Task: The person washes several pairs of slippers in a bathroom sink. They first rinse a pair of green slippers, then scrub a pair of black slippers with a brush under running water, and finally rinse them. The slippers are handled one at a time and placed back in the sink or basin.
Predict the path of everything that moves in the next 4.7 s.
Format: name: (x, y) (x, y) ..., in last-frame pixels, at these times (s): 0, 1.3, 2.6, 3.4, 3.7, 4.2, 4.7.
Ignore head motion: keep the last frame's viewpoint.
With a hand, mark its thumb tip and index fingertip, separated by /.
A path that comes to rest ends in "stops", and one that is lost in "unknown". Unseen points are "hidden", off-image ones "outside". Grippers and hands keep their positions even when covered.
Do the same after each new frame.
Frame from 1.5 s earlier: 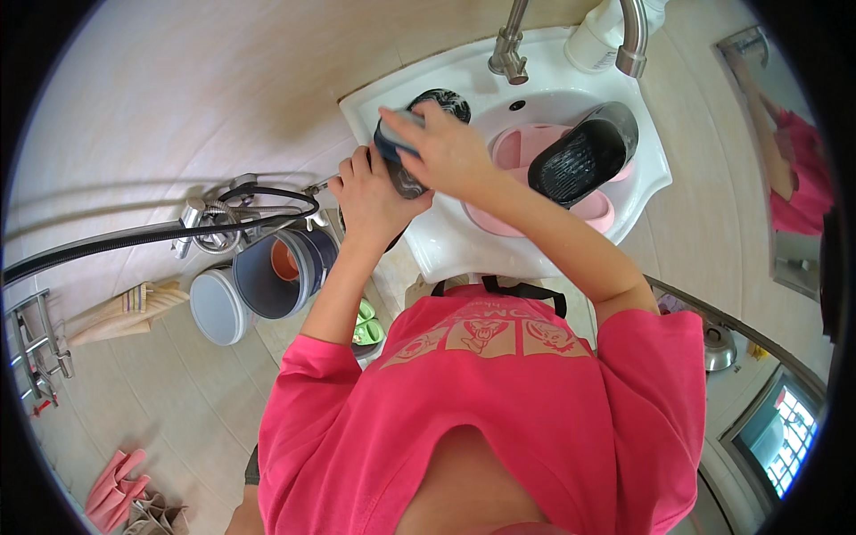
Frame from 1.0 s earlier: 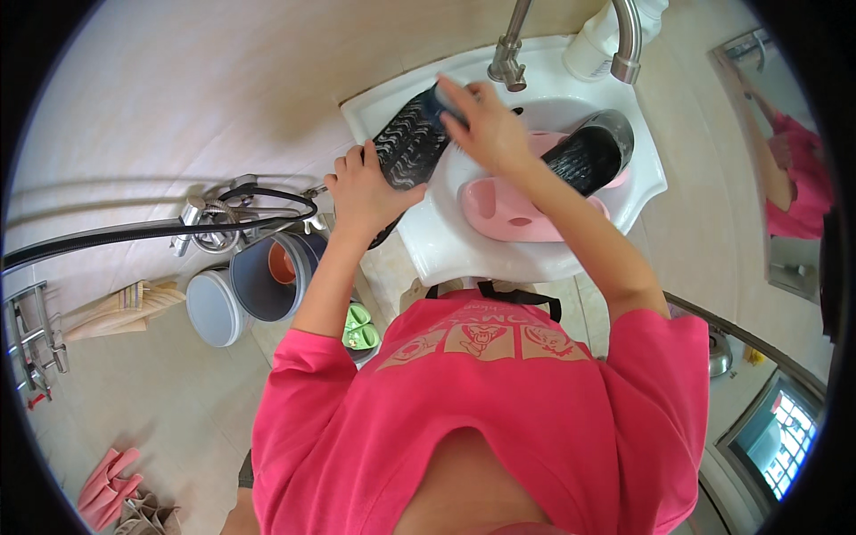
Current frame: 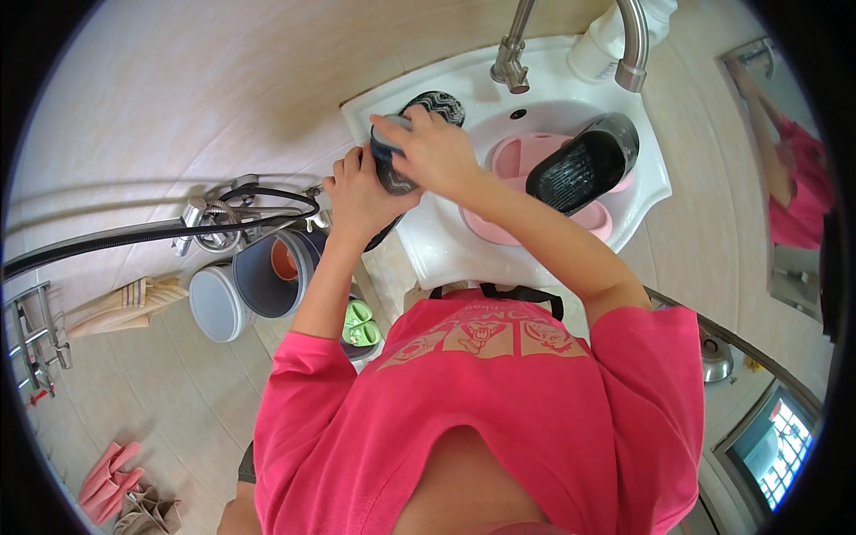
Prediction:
black slipper: (401, 160) (561, 163) (539, 146) (630, 157) (603, 149) (544, 141) (612, 108)
blue scrub brush: (389, 140) (669, 137) stops
left hand: (415, 195)/(368, 145) (536, 202)/(544, 125) (515, 98)/(486, 102) (569, 129)/(568, 142) (538, 139)/(549, 145) (492, 146)/(502, 151) (535, 134)/(553, 134)
right hand: (401, 153)/(382, 116) (596, 166)/(597, 103) (584, 184)/(583, 124) (665, 193)/(671, 137) (645, 181)/(640, 115) (499, 110)/(513, 115) (552, 116)/(543, 119)

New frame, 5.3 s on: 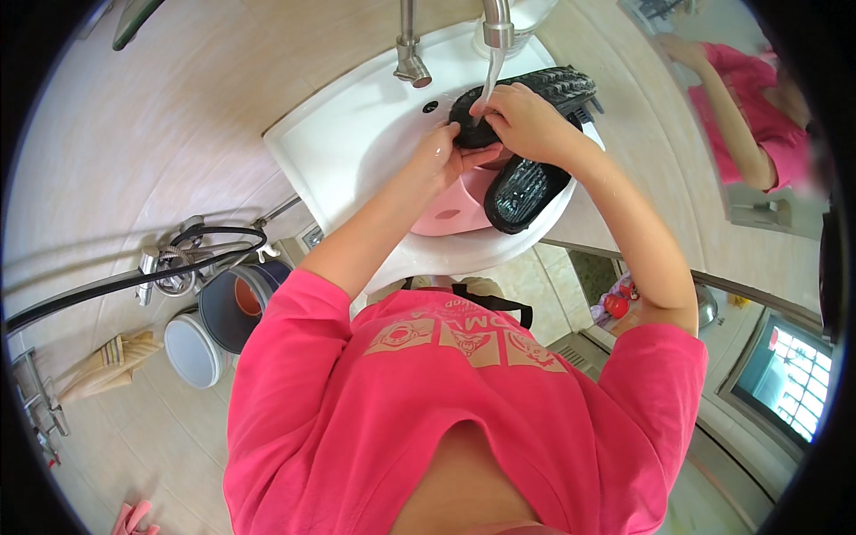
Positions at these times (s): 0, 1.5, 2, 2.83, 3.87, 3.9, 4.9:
black slipper: (530, 96) (480, 122) (501, 97) (396, 168) (489, 88) (499, 84) (428, 164)
left hand: (458, 122)/(477, 118) (406, 143)/(423, 136) (447, 108)/(452, 107) (347, 221)/(349, 212) (428, 121)/(435, 124) (434, 116)/(440, 119) (364, 200)/(344, 195)
right hand: (495, 116)/(480, 113) (410, 124)/(414, 125) (444, 105)/(436, 103) (428, 111)/(410, 113) (535, 44)/(535, 24) (541, 44)/(544, 27) (486, 118)/(483, 100)

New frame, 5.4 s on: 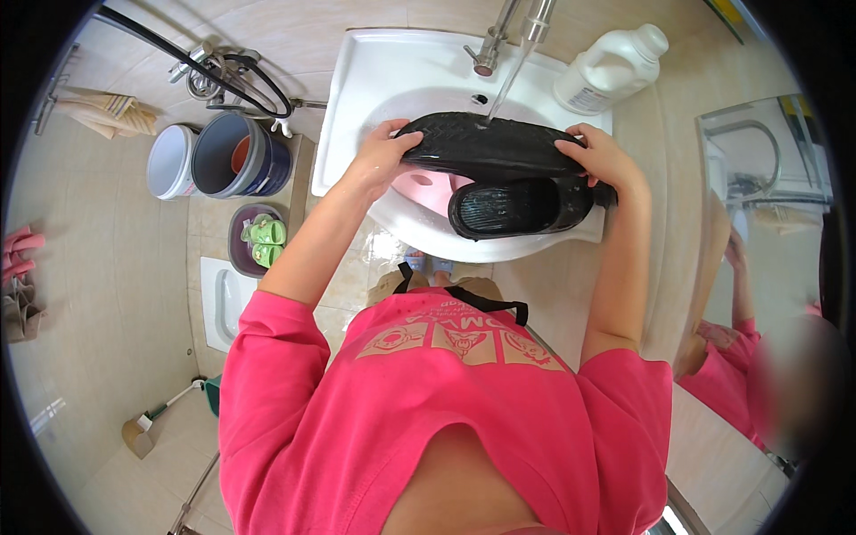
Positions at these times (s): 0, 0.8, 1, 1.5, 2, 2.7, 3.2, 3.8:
black slipper: (490, 147) (391, 124) (403, 124) (558, 137) (549, 163) (449, 114) (396, 69) (365, 5)
left hand: (420, 131)/(412, 125) (322, 116)/(311, 104) (336, 124)/(332, 103) (484, 98)/(486, 130) (496, 101)/(494, 104) (454, 133)/(424, 122) (394, 103)/(349, 57) (341, 37)/(331, 11)
right hand: (558, 143)/(569, 135) (461, 109)/(464, 111) (451, 94)/(466, 107) (597, 123)/(600, 117) (588, 185)/(589, 196) (498, 117)/(499, 119) (438, 123)/(441, 95) (385, 76)/(408, 43)

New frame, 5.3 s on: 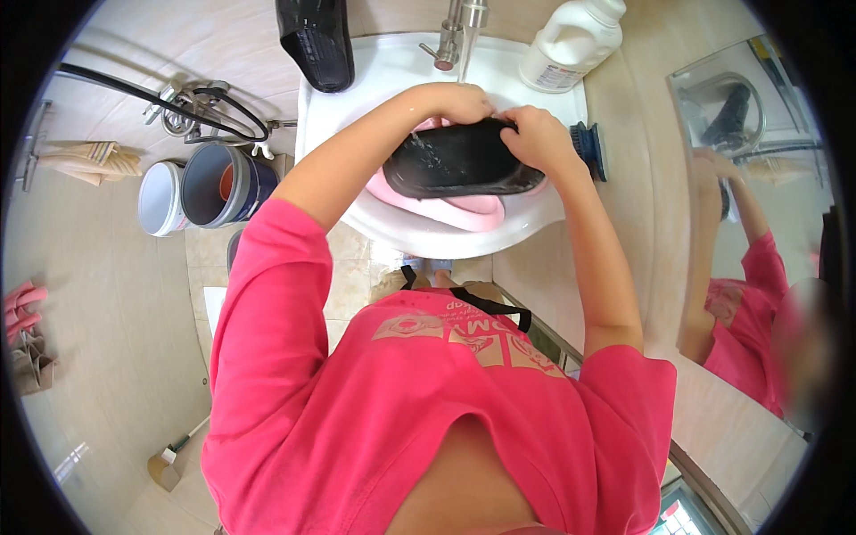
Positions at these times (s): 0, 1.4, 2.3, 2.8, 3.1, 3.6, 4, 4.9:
black slipper: (465, 159) (462, 159) (495, 146) (445, 140) (510, 141) (510, 133) (487, 119) (390, 133)
left hand: (492, 114)/(482, 119) (433, 156)/(388, 123) (484, 148)/(439, 99) (440, 129)/(399, 103) (499, 105)/(473, 112) (481, 97)/(462, 101) (443, 89)/(438, 89) (352, 119)/(336, 118)
right hand: (506, 132)/(503, 124) (502, 156)/(477, 128) (543, 148)/(516, 114) (489, 128)/(469, 107) (538, 128)/(529, 118) (549, 148)/(530, 141) (518, 132)/(507, 135) (412, 107)/(407, 105)

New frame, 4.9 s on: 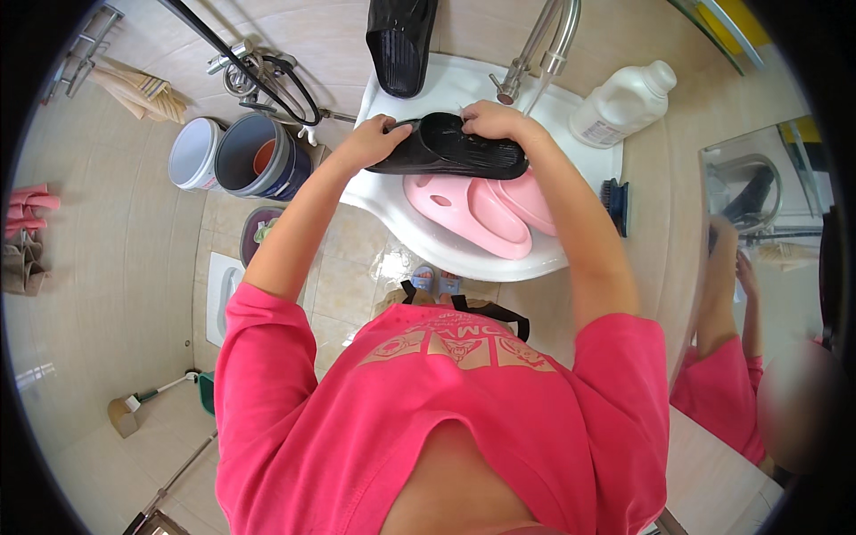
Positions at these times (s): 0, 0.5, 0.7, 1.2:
black slipper: (445, 147) (510, 162) (507, 160) (491, 151)
left hand: (411, 126)/(393, 122) (476, 137)/(454, 129) (479, 136)/(454, 120) (456, 125)/(431, 121)
right hand: (466, 130)/(461, 127) (529, 144)/(525, 134) (530, 148)/(524, 136) (511, 143)/(505, 126)

